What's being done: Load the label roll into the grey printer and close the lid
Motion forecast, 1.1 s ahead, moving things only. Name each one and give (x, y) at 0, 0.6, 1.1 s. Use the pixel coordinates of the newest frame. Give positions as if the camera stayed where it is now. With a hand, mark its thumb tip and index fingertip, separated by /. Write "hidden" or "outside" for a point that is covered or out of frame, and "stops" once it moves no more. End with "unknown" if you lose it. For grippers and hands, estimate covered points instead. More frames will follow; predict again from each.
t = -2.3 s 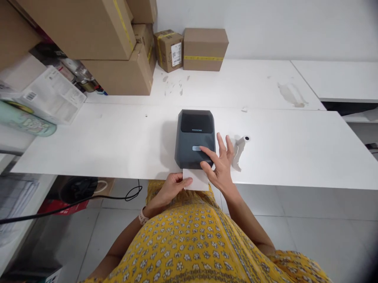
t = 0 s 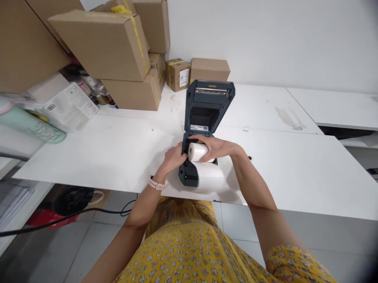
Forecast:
large white label roll: (200, 153) (230, 143) (230, 143)
right hand: (199, 162)/(189, 137) (226, 147)/(225, 128) (252, 161)/(250, 148)

